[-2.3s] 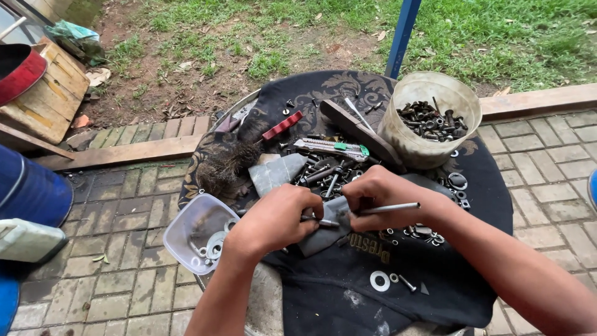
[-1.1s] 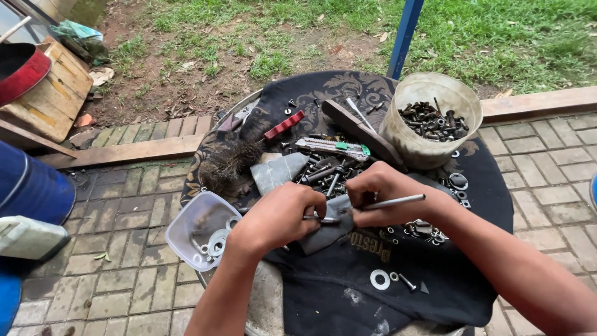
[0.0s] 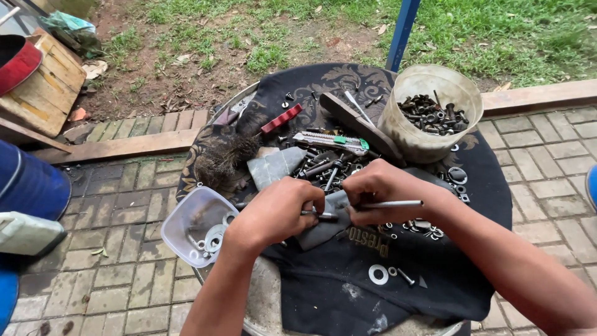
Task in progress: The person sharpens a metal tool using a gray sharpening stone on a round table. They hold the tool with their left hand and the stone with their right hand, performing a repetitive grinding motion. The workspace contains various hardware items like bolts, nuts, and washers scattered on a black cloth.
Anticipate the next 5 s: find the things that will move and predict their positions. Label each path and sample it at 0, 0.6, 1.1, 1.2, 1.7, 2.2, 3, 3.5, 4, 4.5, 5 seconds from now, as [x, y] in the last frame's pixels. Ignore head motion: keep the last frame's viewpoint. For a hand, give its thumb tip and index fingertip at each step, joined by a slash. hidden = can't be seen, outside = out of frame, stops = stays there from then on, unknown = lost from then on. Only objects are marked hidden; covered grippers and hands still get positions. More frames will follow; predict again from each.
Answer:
thin silver-handled tool: [383, 204] [384, 209] [378, 217] [379, 216] [384, 208] [376, 213] [374, 212] [382, 201] [373, 210] [375, 206] [379, 205]
left hand: [314, 218]/[320, 213] [315, 220]/[317, 214] [313, 217]/[319, 213] [313, 215]/[320, 212] [314, 213]/[320, 210] [314, 208]/[320, 208] [313, 206]/[318, 208] [311, 206]/[320, 208] [311, 201]/[317, 207] [311, 202]/[319, 205] [310, 200]/[312, 203]
right hand: [350, 213]/[365, 210] [351, 222]/[364, 217] [352, 227]/[363, 223] [353, 226]/[365, 222] [348, 216]/[361, 214] [346, 223]/[359, 219] [345, 222]/[358, 221] [343, 209]/[358, 210] [344, 220]/[355, 218] [338, 215]/[352, 214] [341, 213]/[355, 214]

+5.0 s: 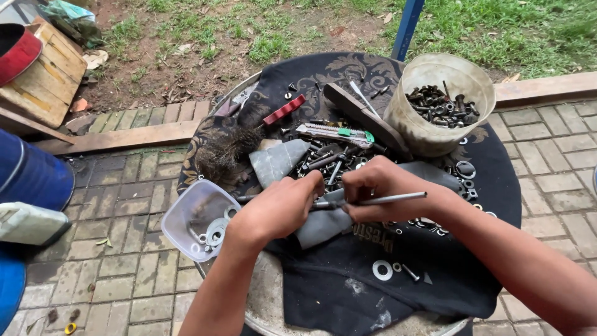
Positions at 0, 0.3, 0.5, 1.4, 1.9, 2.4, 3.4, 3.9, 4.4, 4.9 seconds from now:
thin silver-handled tool: [385, 199] [386, 199] [378, 206] [382, 195] [381, 197] [376, 208] [380, 206] [378, 203] [384, 195] [390, 188]
left hand: [313, 193]/[315, 196] [314, 192]/[312, 195] [312, 192]/[310, 195] [315, 203]/[317, 196] [315, 202]/[317, 201] [315, 200]/[318, 200] [320, 195]/[321, 198] [324, 192]/[311, 206] [324, 191]/[307, 207] [321, 190]/[309, 202]
right hand: [346, 207]/[360, 208] [347, 210]/[359, 208] [349, 217]/[360, 216] [344, 200]/[360, 201] [344, 203]/[359, 204] [349, 218]/[360, 214] [348, 213]/[361, 211] [346, 214]/[360, 208] [344, 202]/[363, 200] [347, 180]/[363, 186]

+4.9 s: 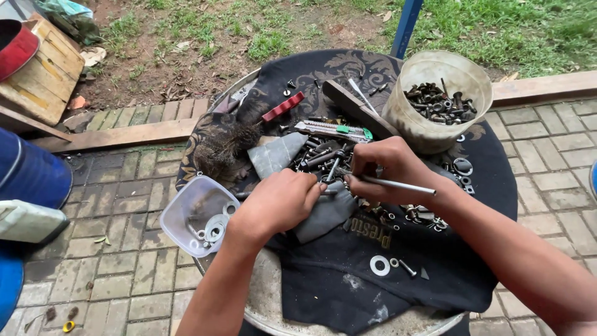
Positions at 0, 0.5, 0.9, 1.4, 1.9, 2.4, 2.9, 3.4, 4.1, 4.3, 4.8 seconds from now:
thin silver-handled tool: [389, 183] [386, 188] [377, 202] [387, 188] [378, 198] [379, 198] [386, 188] [386, 184] [385, 190] [402, 184] [414, 180]
dark metal bolt: [326, 192] [320, 197] [321, 200] [320, 199] [320, 200] [320, 201] [320, 195] [328, 190] [334, 175] [343, 171] [345, 169]
left hand: [321, 185]/[308, 198] [318, 201]/[314, 191] [316, 204]/[313, 195] [316, 206]/[315, 195] [317, 206]/[316, 195] [316, 205]/[315, 195] [319, 198]/[316, 192] [320, 190]/[327, 182] [341, 177]/[345, 170] [334, 169]/[337, 160] [337, 174]/[335, 169]
right hand: [347, 176]/[362, 181] [342, 187]/[356, 189] [344, 215]/[356, 212] [342, 198]/[361, 198] [348, 209]/[359, 209] [347, 207]/[359, 205] [350, 186]/[365, 189] [348, 182]/[356, 182] [341, 191]/[344, 190] [344, 182]/[350, 181] [352, 177]/[358, 171]

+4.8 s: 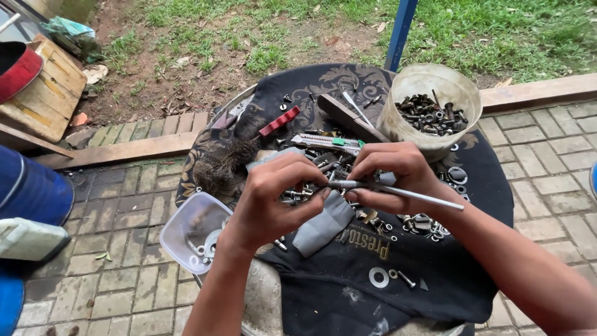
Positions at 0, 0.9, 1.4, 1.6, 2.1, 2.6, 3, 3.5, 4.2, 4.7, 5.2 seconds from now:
thin silver-handled tool: [405, 193] [404, 197] [389, 195] [384, 201] [375, 215] [376, 213] [375, 198] [369, 210] [377, 222] stops
dark metal bolt: [337, 184] [332, 187] [319, 203] [316, 210] [319, 211] [319, 211] [318, 210] [318, 209] [325, 210] stops
left hand: [329, 189]/[327, 184] [333, 190]/[340, 182] [329, 205]/[318, 204] [314, 214]/[315, 211] [313, 213]/[317, 211] [315, 212]/[318, 210] [314, 208]/[318, 206] [314, 206]/[315, 204] [315, 206]/[317, 206] [316, 202]/[313, 201] [319, 202]/[313, 203]
right hand: [344, 191]/[351, 186] [346, 185]/[355, 185] [345, 197]/[354, 198] [343, 209]/[353, 210] [335, 222]/[349, 224] [334, 222]/[348, 221] [343, 205]/[343, 207] [340, 209]/[350, 211] [339, 216]/[358, 219] [340, 217]/[357, 217] [340, 220]/[357, 221]

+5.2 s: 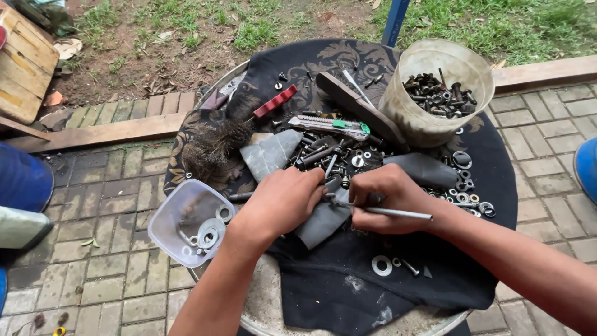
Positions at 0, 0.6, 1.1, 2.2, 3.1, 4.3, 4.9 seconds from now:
left hand: [320, 189]/[314, 191] [322, 190]/[315, 192] [317, 202]/[316, 193] [317, 202]/[323, 194] [314, 202]/[322, 197] [318, 197]/[320, 195] [320, 194]/[318, 194]

